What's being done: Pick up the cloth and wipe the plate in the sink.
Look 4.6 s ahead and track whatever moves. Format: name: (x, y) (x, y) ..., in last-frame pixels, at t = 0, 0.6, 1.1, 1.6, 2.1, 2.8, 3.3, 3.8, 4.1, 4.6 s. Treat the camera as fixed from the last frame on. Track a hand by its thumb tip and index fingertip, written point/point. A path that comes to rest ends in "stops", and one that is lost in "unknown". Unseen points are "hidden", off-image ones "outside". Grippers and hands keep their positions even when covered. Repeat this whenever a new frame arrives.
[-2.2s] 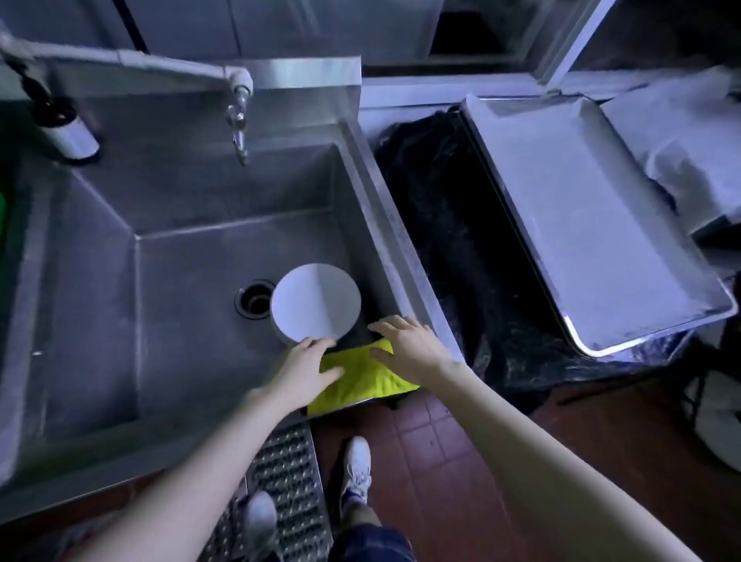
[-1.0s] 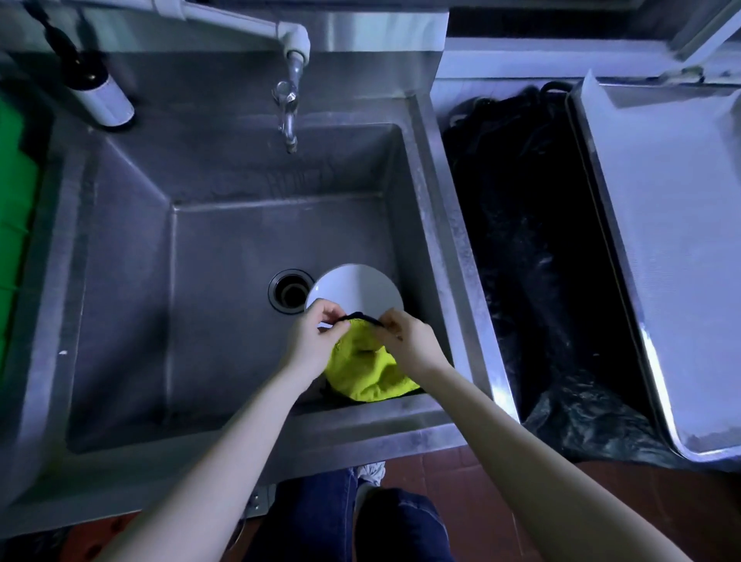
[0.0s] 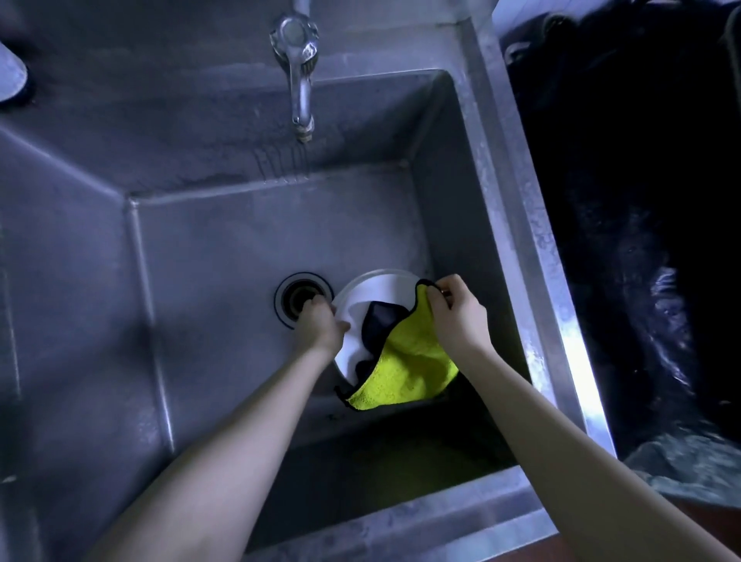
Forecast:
yellow and grey cloth: (401, 353) (432, 344) (579, 453) (516, 420) hidden hidden hidden hidden hidden (481, 413)
white plate: (387, 333) (361, 333) (333, 297) (377, 264) (344, 232) (349, 137) hidden hidden hidden hidden
left hand: (347, 322)/(328, 312) (312, 324)/(323, 308) (222, 294)/(254, 282) (127, 280)/(215, 272) outside/(38, 169) unknown
right hand: (435, 285)/(435, 296) (457, 242)/(455, 256) (459, 167)/(483, 217) (346, 509)/(228, 403) (391, 557)/(172, 402) unknown

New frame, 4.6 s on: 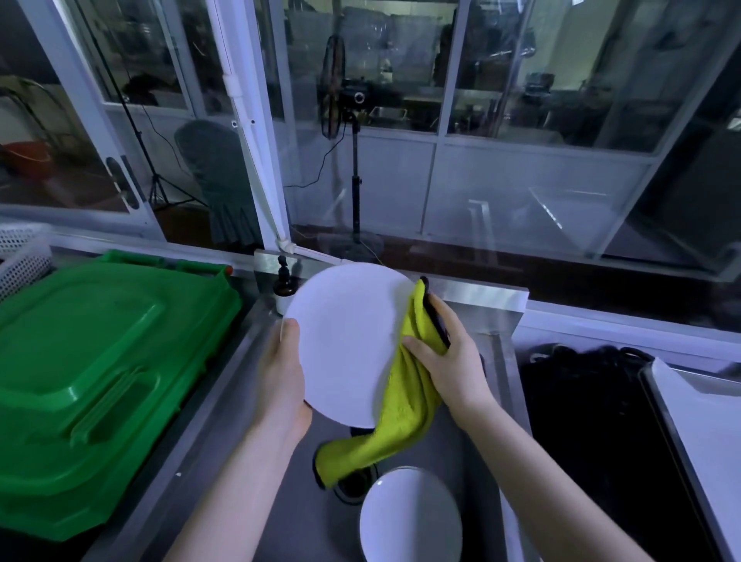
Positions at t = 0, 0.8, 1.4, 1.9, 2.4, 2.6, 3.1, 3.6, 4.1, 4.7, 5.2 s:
yellow and grey cloth: (403, 394) (412, 408) (412, 428) (458, 381) (441, 368) (453, 385) (440, 361) (435, 398) (459, 389) (452, 368) (435, 414)
white plate: (359, 344) (364, 344) (374, 348) (378, 371) (377, 380) (375, 395) (377, 338) (372, 340) (372, 380) (373, 365) (381, 366)
left hand: (295, 319)/(316, 314) (299, 310)/(321, 304) (329, 346)/(326, 328) (339, 315)/(354, 301) (344, 319)/(357, 303) (358, 320)/(357, 313) (326, 311)/(329, 293) (320, 305)/(326, 286) (366, 318)/(359, 275) (352, 302)/(349, 300) (334, 313)/(343, 304)
right hand: (405, 338)/(427, 291) (411, 327)/(428, 307) (434, 317)/(434, 311) (387, 308)/(388, 275) (405, 324)/(411, 301) (395, 326)/(394, 311) (422, 299)/(428, 285) (423, 321)/(429, 307) (398, 312)/(400, 302) (395, 303)/(405, 290) (432, 336)/(434, 331)

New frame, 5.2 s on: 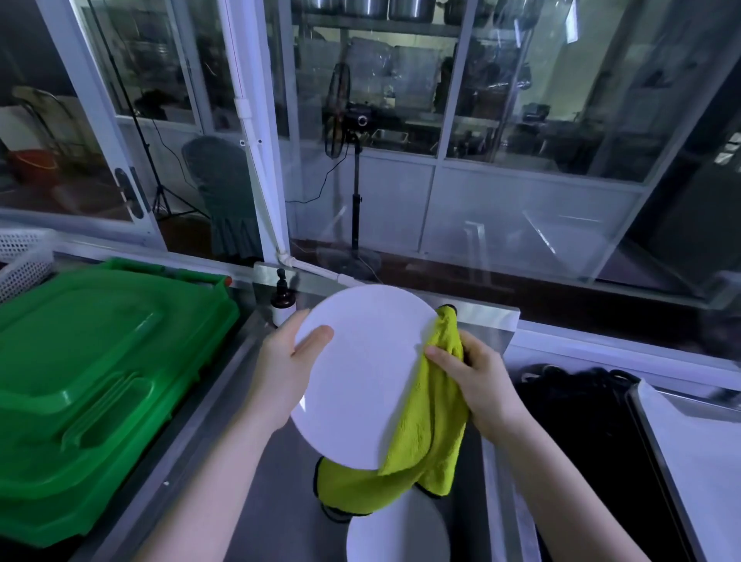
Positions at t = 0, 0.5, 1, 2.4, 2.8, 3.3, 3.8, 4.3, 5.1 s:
yellow and grey cloth: (423, 426) (418, 419) (457, 407) (368, 396) (359, 423) (359, 411) (354, 388) (359, 423) (397, 379)
white plate: (372, 378) (375, 352) (368, 395) (339, 364) (349, 352) (358, 357) (362, 352) (355, 345) (356, 352)
left hand: (329, 325)/(338, 317) (309, 321)/(312, 320) (374, 321)/(374, 333) (328, 322)/(330, 328) (308, 328)/(299, 303) (304, 330)/(301, 301) (306, 331)/(304, 298) (307, 308)/(307, 273) (294, 313)/(298, 282)
right hand: (422, 350)/(424, 345) (437, 324)/(437, 327) (377, 333)/(387, 326) (366, 396)/(352, 372) (380, 356)/(378, 336) (329, 350)/(337, 303) (332, 351)/(341, 305) (357, 307)/(368, 264) (341, 306)/(338, 267)

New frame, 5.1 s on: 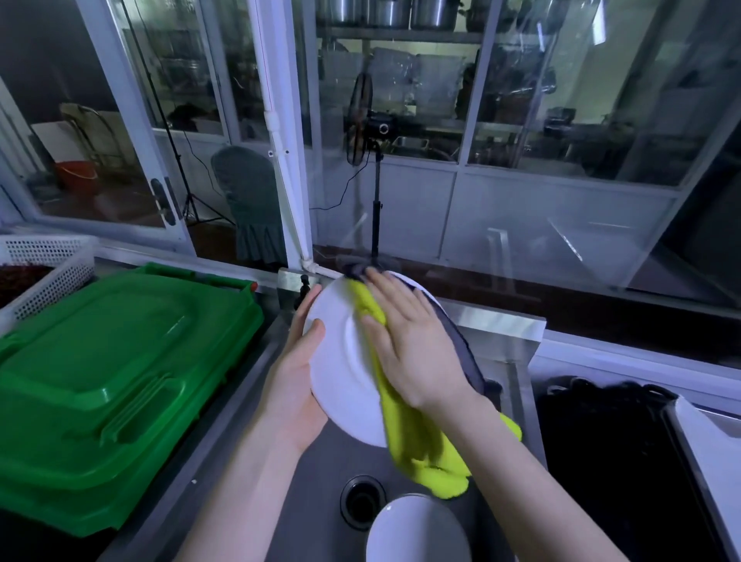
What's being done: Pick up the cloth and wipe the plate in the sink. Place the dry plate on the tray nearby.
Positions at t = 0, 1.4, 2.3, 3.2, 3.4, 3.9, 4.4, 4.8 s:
yellow and grey cloth: (423, 388) (416, 403) (392, 437) (507, 489) (552, 539) outside outside outside
white plate: (382, 359) (368, 349) (374, 347) (445, 381) (509, 397) (732, 536) outside outside
left hand: (322, 320)/(326, 289) (312, 315)/(311, 288) (330, 312)/(324, 290) (390, 334)/(384, 323) (449, 337)/(449, 335) (599, 451)/(610, 437) outside outside
right hand: (367, 314)/(364, 275) (394, 322)/(394, 284) (398, 416)/(400, 364) (506, 426)/(493, 399) (577, 417)/(604, 446) outside outside outside

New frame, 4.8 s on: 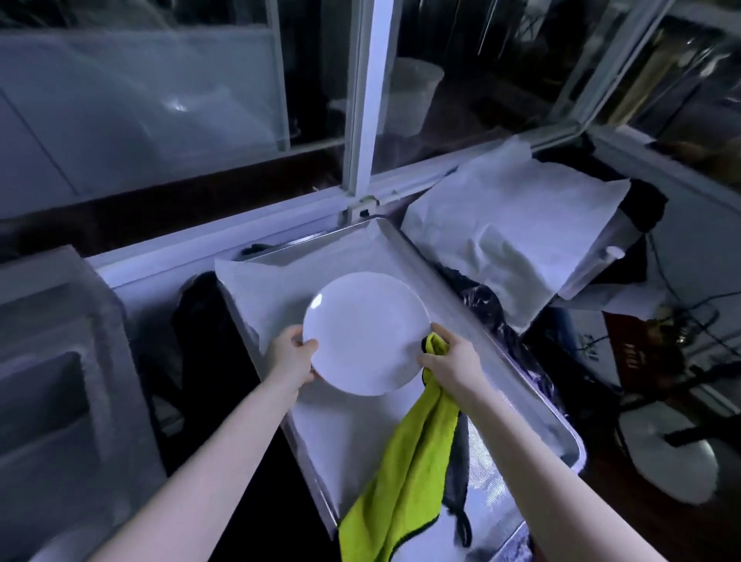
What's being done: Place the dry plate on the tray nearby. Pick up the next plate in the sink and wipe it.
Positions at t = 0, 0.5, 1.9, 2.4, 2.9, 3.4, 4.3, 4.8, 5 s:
yellow and grey cloth: (415, 463) (405, 448) (178, 541) (208, 532) (220, 526) (163, 545) outside outside outside
white plate: (367, 334) (361, 318) hidden hidden hidden hidden hidden hidden hidden
white plate: (67, 547) (67, 547) outside outside outside outside outside outside outside
left hand: (311, 345)/(314, 332) (313, 333)/(311, 335) outside outside outside outside outside outside outside
right hand: (425, 363)/(419, 336) (401, 335)/(409, 315) outside/(92, 542) outside/(128, 523) (126, 550)/(145, 537) outside/(85, 530) outside outside outside

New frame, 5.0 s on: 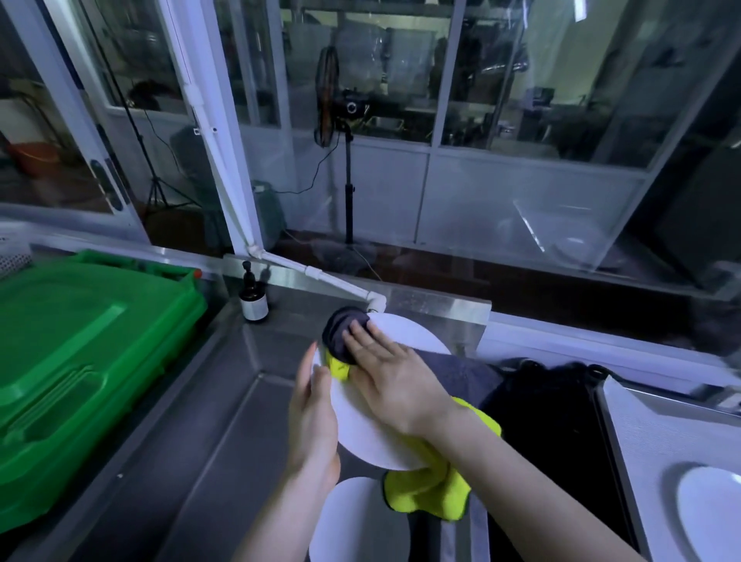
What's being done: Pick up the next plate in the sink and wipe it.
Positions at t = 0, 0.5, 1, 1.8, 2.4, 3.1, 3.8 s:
yellow and grey cloth: (428, 411) (368, 381) (379, 379) (365, 376) (360, 374) (369, 382) (378, 395)
white plate: (388, 390) (351, 364) (340, 364) (356, 364) (357, 353) (356, 363) (355, 367)
left hand: (321, 365)/(322, 336) (286, 344)/(292, 319) (277, 339)/(279, 315) (296, 329)/(311, 322) (290, 326)/(301, 308) (294, 343)/(299, 321) (299, 348)/(300, 323)
right hand: (353, 364)/(347, 327) (337, 423)/(312, 399) (347, 407)/(328, 361) (321, 377)/(297, 353) (313, 365)/(299, 322) (312, 364)/(302, 318) (359, 322)/(366, 279)

